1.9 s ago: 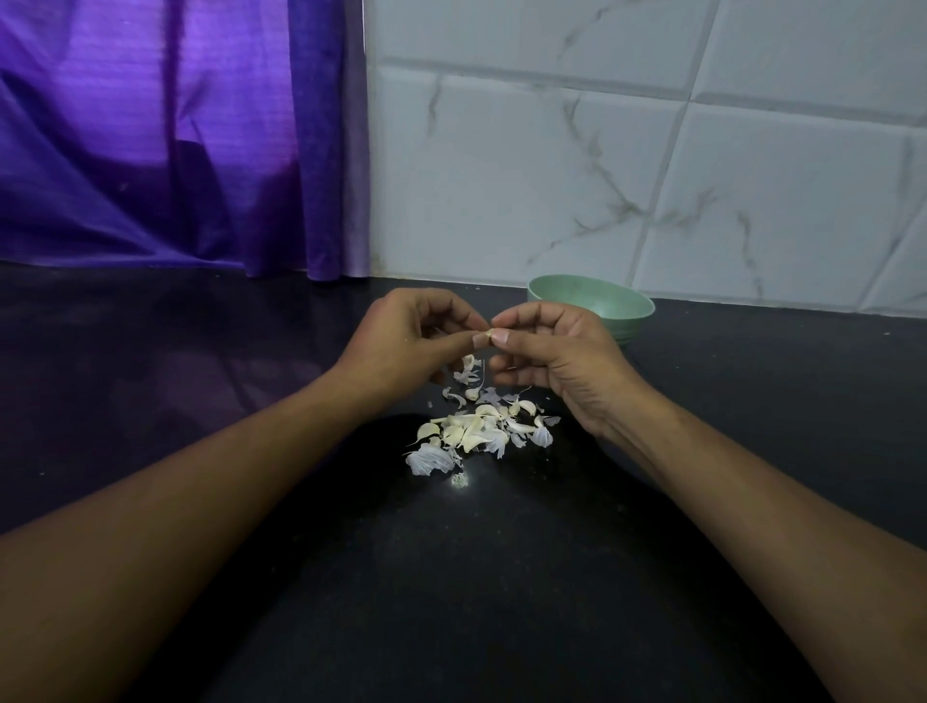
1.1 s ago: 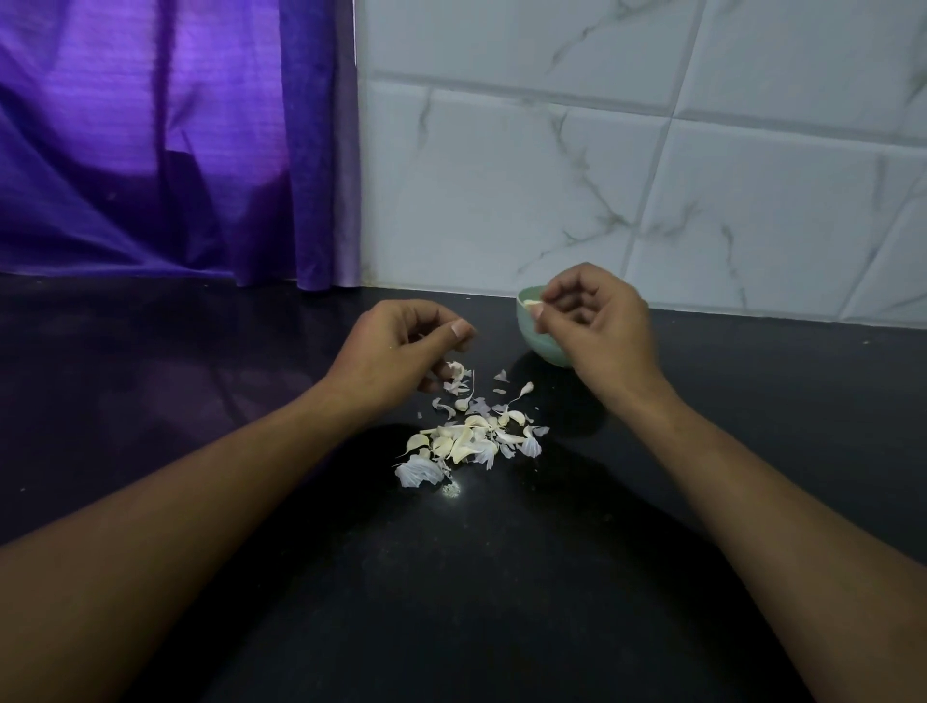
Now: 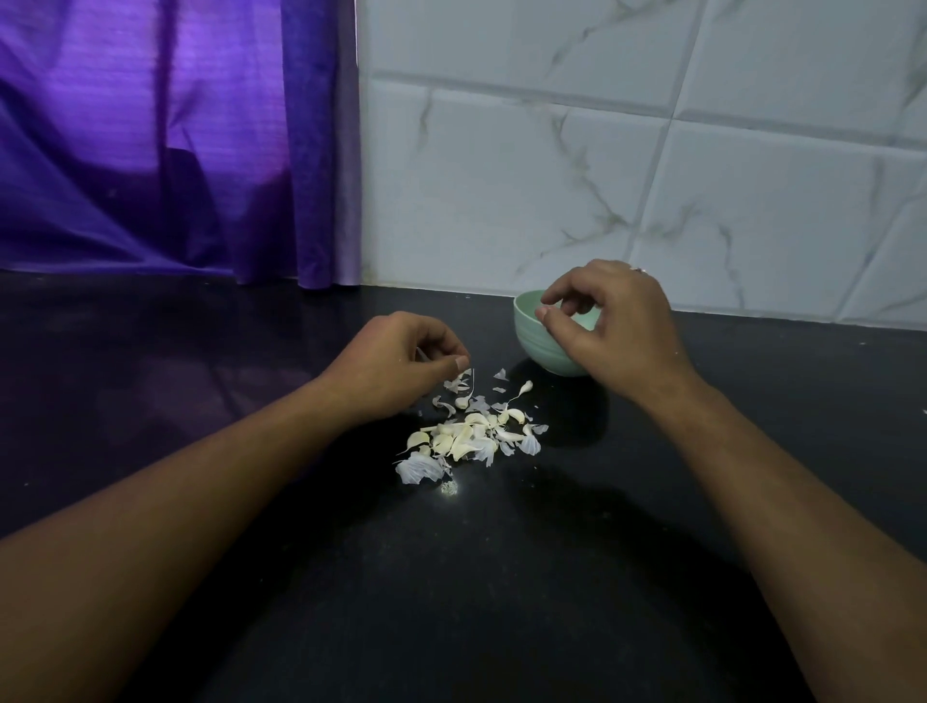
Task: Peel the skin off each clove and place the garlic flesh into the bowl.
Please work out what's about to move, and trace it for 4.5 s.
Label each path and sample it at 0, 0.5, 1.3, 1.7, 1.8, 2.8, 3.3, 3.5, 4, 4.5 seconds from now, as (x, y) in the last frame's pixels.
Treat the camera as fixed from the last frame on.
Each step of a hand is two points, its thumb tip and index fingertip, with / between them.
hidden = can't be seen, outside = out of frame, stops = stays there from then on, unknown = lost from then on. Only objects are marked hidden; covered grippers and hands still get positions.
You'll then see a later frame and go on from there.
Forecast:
pale garlic clove: (526, 387) (527, 389) (473, 355) (476, 348) (473, 350) (478, 351) (475, 332) (473, 329) (475, 327) (480, 330)
left hand: (465, 358)/(464, 361) (472, 373)/(473, 374) (471, 355)/(463, 358) (465, 346)/(457, 354) (467, 350)/(458, 352) (480, 346)/(471, 367) (471, 327)/(470, 345) (469, 324)/(473, 343) (474, 332)/(471, 349) (465, 354)/(465, 355)
right hand: (544, 308)/(545, 308) (532, 391)/(509, 389) (479, 362)/(472, 356) (485, 355)/(487, 357) (485, 355)/(486, 361) (483, 358)/(482, 351) (478, 340)/(475, 334) (475, 338)/(475, 330) (479, 341)/(488, 326) (487, 336)/(487, 332)

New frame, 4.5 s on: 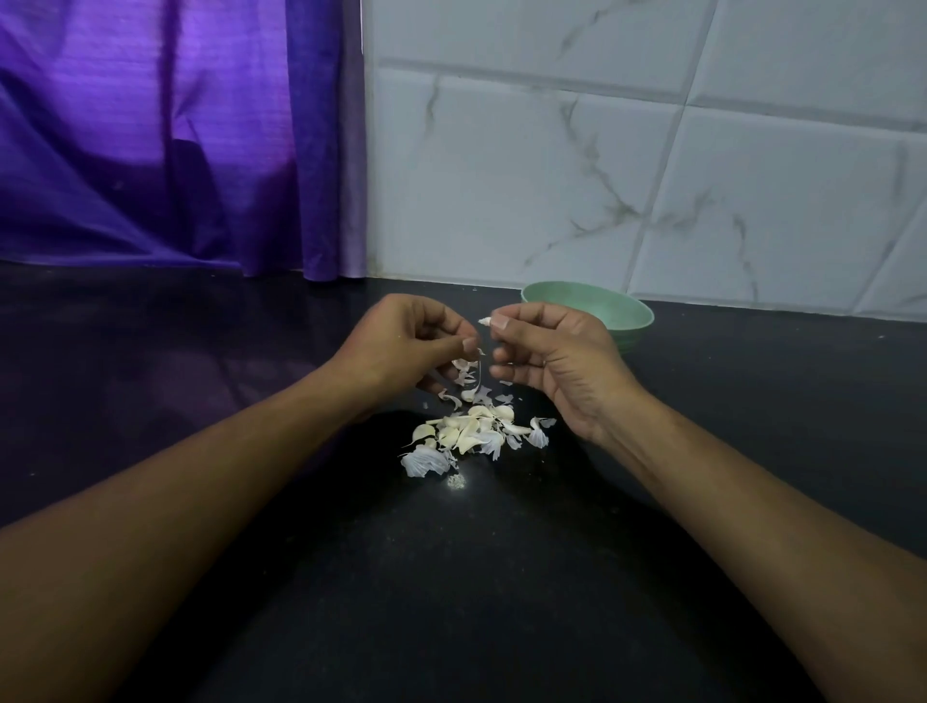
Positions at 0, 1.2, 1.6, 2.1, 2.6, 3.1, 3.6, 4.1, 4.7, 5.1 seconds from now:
pale garlic clove: (487, 322) (481, 338) (487, 330) (485, 325) (472, 291) (473, 312) (471, 317) (476, 327) (490, 330) (489, 327)
left hand: (471, 346)/(471, 347) (473, 332)/(465, 344) (473, 328)/(470, 337) (485, 332)/(488, 315) (466, 303)/(467, 298) (469, 320)/(468, 317) (468, 328)/(469, 324) (473, 335)/(466, 330) (477, 324)/(477, 326) (473, 319)/(473, 338)
right hand: (494, 328)/(494, 324) (490, 344)/(484, 344) (492, 339)/(486, 340) (490, 337)/(484, 340) (487, 347)/(485, 356) (486, 349)/(497, 352) (495, 347)/(489, 343) (480, 346)/(473, 330) (490, 344)/(494, 328) (491, 341)/(496, 327)

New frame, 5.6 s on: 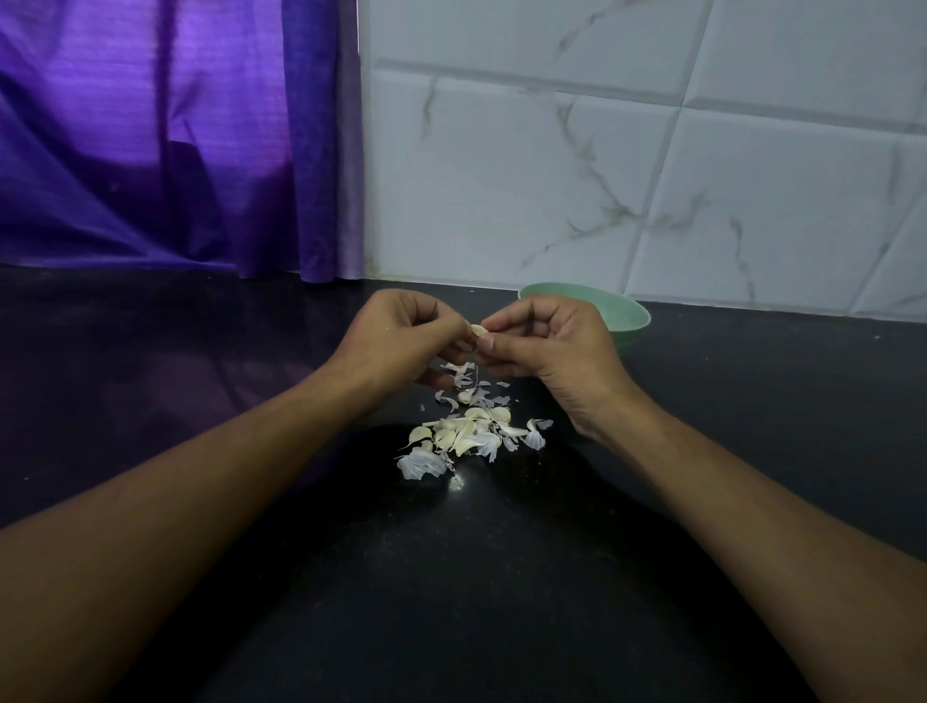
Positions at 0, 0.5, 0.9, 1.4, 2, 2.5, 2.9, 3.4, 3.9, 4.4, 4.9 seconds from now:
pale garlic clove: (479, 332) (486, 327) (483, 330) (491, 315) (476, 336) (475, 338) (473, 339) (473, 334) (483, 317) (475, 335) (475, 326)
left hand: (461, 330)/(466, 345) (477, 319)/(476, 338) (475, 332)/(472, 341) (450, 341)/(451, 349) (463, 337)/(451, 338) (468, 335)/(468, 343) (465, 337)/(465, 343) (459, 334)/(461, 343) (462, 338)/(461, 352) (467, 325)/(462, 337) (466, 325)/(468, 333)
right hand: (483, 346)/(490, 330) (487, 339)/(484, 325) (484, 345)/(486, 333) (489, 330)/(491, 317) (483, 349)/(481, 341) (483, 348)/(481, 342) (478, 353)/(482, 346) (483, 342)/(476, 338) (491, 326)/(486, 323) (478, 348)/(479, 339) (484, 340)/(478, 333)

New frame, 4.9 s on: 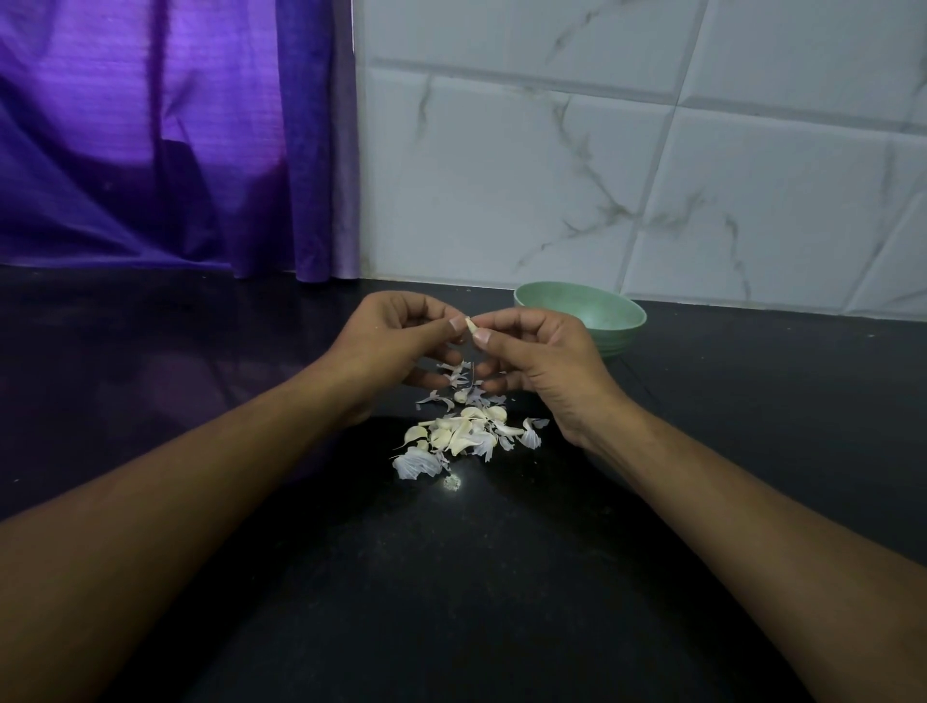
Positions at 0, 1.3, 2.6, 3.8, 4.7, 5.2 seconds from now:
pale garlic clove: (471, 325) (476, 334) (470, 345) (469, 343) (483, 328) (473, 335)
left hand: (461, 324)/(463, 332) (468, 347)/(452, 342) (468, 352)/(454, 348) (465, 348)/(456, 350) (456, 355)/(450, 353) (460, 346)/(431, 359)

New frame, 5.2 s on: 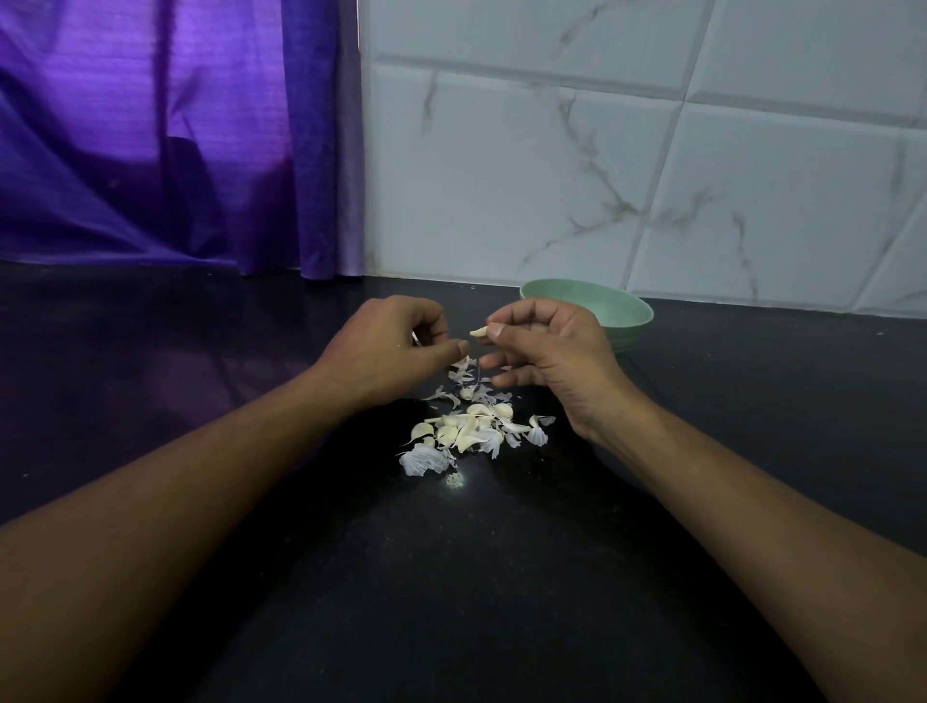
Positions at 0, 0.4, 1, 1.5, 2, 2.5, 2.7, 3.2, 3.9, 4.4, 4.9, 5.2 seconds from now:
left hand: (466, 343)/(438, 356) (462, 353)/(454, 341) (471, 341)/(462, 335) (470, 337)/(467, 339) (469, 337)/(469, 345) (478, 342)/(474, 343) (472, 340)/(476, 340) (467, 348)/(468, 354) (478, 343)/(476, 345) (473, 349)/(476, 346) (477, 333)/(469, 341) (469, 331)/(467, 343)
right hand: (491, 333)/(492, 328) (490, 339)/(492, 331) (484, 345)/(481, 335) stops

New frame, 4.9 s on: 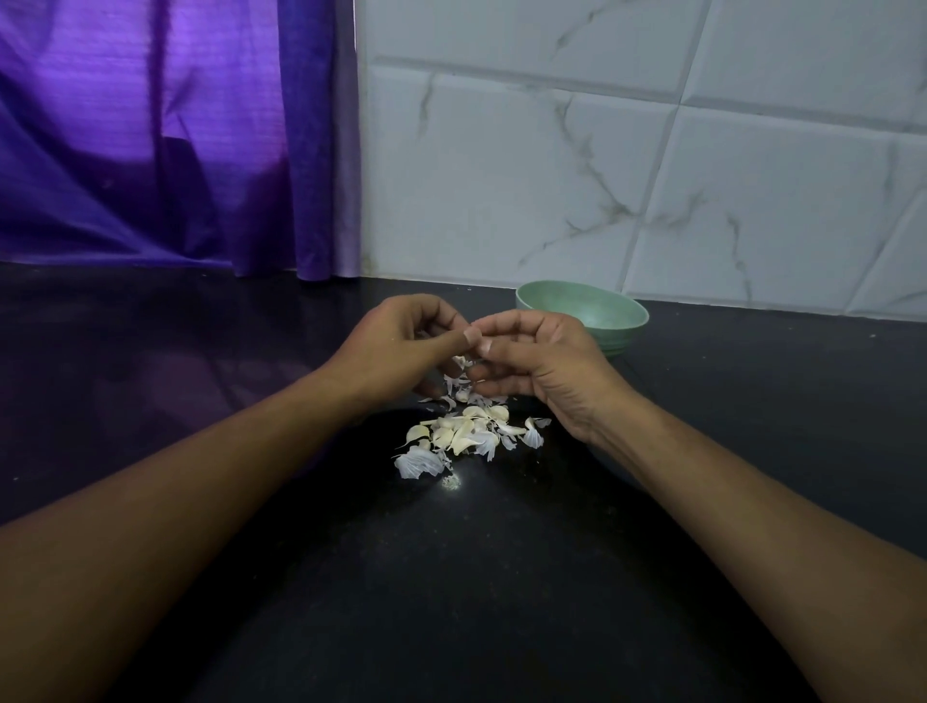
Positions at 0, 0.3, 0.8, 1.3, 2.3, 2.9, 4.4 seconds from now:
left hand: (474, 335)/(465, 342) (465, 333)/(463, 344) (468, 338)/(472, 322) (471, 330)/(466, 330) stops
right hand: (479, 350)/(475, 339) (477, 348)/(477, 339) (481, 347)/(471, 338) (483, 339)/(480, 342) (504, 321)/(491, 333) (479, 349)/(482, 342) (482, 352)/(483, 338)

